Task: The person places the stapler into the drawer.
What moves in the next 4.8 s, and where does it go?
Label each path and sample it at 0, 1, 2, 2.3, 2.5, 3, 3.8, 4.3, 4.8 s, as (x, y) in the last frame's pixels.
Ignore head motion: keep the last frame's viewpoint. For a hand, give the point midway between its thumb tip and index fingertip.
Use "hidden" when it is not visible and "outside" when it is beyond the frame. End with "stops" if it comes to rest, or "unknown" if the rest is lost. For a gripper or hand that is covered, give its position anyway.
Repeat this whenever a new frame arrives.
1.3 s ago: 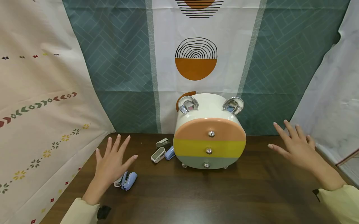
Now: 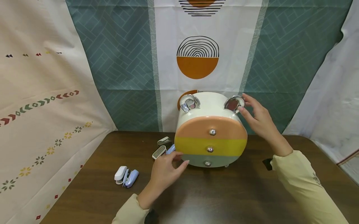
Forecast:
green drawer with silver knob: (208, 161) (214, 161) (215, 161) (214, 163) (214, 165) (213, 172) (213, 180) stops
left hand: (184, 159) (206, 165) (205, 165) (205, 169) (206, 174) (208, 186) (210, 204) (210, 208) (205, 210)

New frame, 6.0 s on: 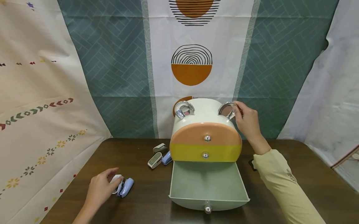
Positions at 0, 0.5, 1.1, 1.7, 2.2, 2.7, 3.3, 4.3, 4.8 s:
white mini stapler: (116, 180) (116, 183) (116, 184) (116, 178) (130, 172) (164, 172) (193, 184) (204, 193) (208, 194)
left hand: (118, 174) (111, 180) (113, 185) (111, 179) (127, 173) (161, 175) (191, 187) (202, 196) (206, 198)

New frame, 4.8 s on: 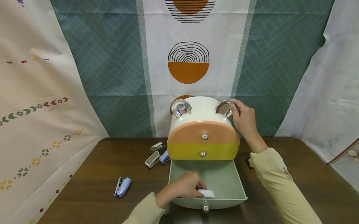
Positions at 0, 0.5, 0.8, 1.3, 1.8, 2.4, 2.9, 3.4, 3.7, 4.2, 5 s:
blue mini stapler: (123, 187) (123, 187) (123, 187) (123, 187) (123, 187) (123, 185) (124, 185) (128, 181) (134, 175) (155, 171) (183, 182)
left hand: (204, 197) (203, 193) (191, 182) (159, 171) (131, 176) (121, 185) (121, 186) (124, 182) (132, 176) (154, 172) (182, 184)

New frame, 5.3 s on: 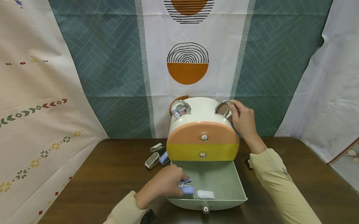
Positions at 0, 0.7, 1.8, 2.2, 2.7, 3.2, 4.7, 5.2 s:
blue mini stapler: (186, 187) (194, 192) stops
left hand: (178, 190) (190, 197) (197, 196) (194, 188) (176, 169) (152, 157) (146, 160) (145, 164)

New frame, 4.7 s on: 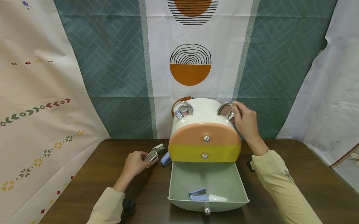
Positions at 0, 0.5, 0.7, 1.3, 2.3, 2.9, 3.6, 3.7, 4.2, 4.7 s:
gray-green mini stapler with white rim: (151, 158) (151, 163) (158, 166) (182, 181) (196, 195) (201, 196) stops
left hand: (148, 160) (147, 164) (155, 168) (179, 183) (191, 197) (194, 199) (188, 184) (183, 179) (160, 163) (163, 159)

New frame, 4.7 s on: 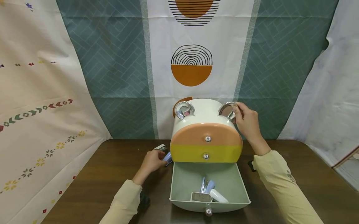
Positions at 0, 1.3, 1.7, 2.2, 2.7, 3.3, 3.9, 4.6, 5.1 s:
blue mini stapler: (167, 159) (161, 155) (154, 157) (165, 166) (185, 177) (195, 184) (198, 186) (203, 187) (203, 187)
left hand: (164, 159) (156, 157) (150, 158) (161, 168) (182, 177) (191, 186) (191, 187) (198, 189) (194, 183)

